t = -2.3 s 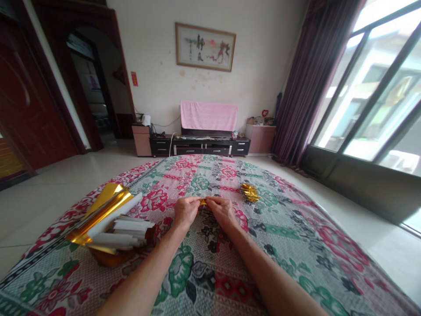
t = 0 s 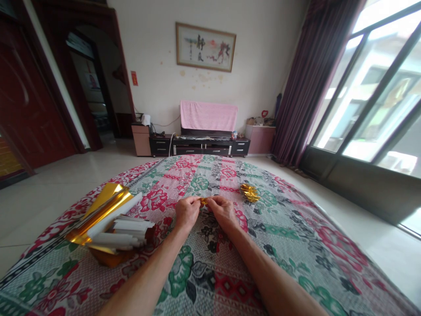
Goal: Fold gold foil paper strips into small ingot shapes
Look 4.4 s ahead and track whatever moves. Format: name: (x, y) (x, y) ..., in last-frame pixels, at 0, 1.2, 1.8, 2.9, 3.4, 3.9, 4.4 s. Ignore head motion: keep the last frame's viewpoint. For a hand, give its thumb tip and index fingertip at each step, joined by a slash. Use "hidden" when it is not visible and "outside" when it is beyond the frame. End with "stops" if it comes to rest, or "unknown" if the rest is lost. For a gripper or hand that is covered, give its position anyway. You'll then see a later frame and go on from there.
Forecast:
small folded gold foil ingot: (203, 202) (206, 198) (204, 198) (209, 199) (249, 202) (257, 201) (257, 199)
left hand: (199, 200)/(203, 197) (199, 195)/(200, 193) (202, 201)/(203, 200) (207, 202)/(206, 205) (240, 204)/(240, 206) (251, 204)/(248, 205) (251, 203)/(247, 205)
right hand: (208, 199)/(206, 201) (209, 199)/(205, 197) (208, 199)/(205, 197) (233, 200)/(227, 196) (272, 202)/(270, 195) stops

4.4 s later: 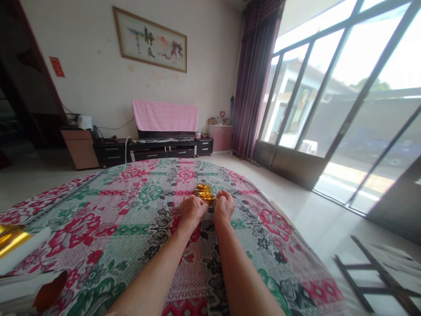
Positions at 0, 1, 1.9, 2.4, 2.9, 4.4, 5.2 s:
gold foil strip with white back: outside outside outside hidden hidden outside (148, 220)
stack of curled white-backed foil strips: (28, 294) (28, 294) (28, 294) (49, 285) (51, 286) (51, 253) (51, 252)
left hand: (205, 203)/(203, 206) (198, 204)/(199, 204) (132, 226)/(139, 225) (61, 254)/(74, 251) (55, 248)/(72, 242) (16, 242)/(40, 227) (130, 211)/(136, 203)
right hand: (222, 198)/(221, 190) (223, 197)/(222, 190) (155, 224)/(146, 224) (60, 280)/(66, 266) (63, 280)/(51, 271) (35, 294)/(52, 297) (167, 208)/(165, 204)

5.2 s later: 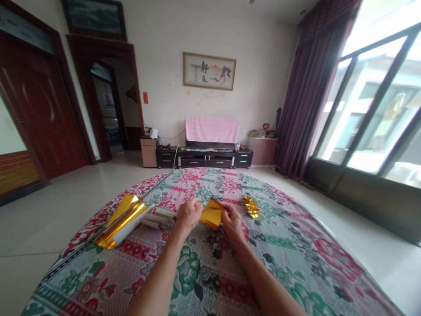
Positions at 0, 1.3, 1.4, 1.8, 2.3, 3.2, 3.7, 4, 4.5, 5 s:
left hand: (199, 205)/(201, 200) (211, 210)/(212, 212) (211, 209)/(212, 210) (212, 212)/(215, 210) (213, 213)/(216, 211) (207, 214)/(212, 212) (206, 218)/(214, 211) (208, 215)/(213, 213) (208, 207)/(208, 206) (209, 209)/(205, 197)
right hand: (223, 209)/(220, 206) (222, 207)/(218, 206) (221, 207)/(217, 206) (219, 211)/(216, 210) (218, 214)/(216, 209) (214, 215)/(212, 207) (213, 216)/(209, 210) (213, 215)/(211, 210) (214, 212)/(211, 211) (215, 210)/(213, 204)

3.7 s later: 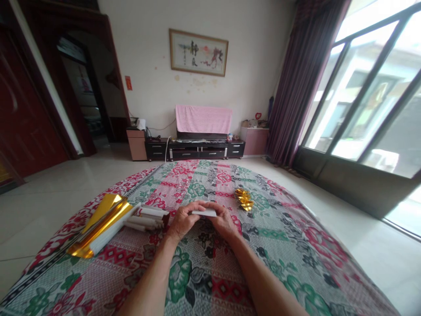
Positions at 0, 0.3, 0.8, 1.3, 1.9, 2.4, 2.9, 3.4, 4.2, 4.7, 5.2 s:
left hand: (198, 216)/(206, 208) (200, 213)/(206, 210) (199, 204)/(200, 202) (201, 206)/(197, 193) (200, 206)/(200, 202) (200, 206)/(200, 207) (200, 207)/(201, 207) (200, 207)/(201, 207) (196, 213)/(199, 214) stops
right hand: (204, 214)/(201, 207) (205, 213)/(203, 207) (207, 209)/(203, 209) (207, 207)/(205, 200) (208, 207)/(204, 207) (209, 205)/(204, 206) (210, 205)/(206, 207) (210, 205)/(208, 207) (211, 211)/(207, 211) stops

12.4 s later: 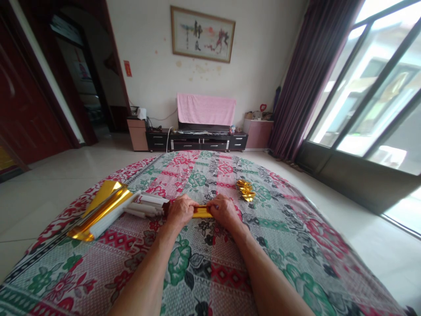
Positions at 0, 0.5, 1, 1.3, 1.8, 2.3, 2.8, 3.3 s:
right hand: (212, 206)/(205, 207) (212, 206)/(206, 208) (206, 203)/(207, 207) (207, 203)/(208, 207) (208, 203)/(209, 205) (218, 197)/(214, 197) (207, 209)/(200, 209) (208, 210)/(202, 211)

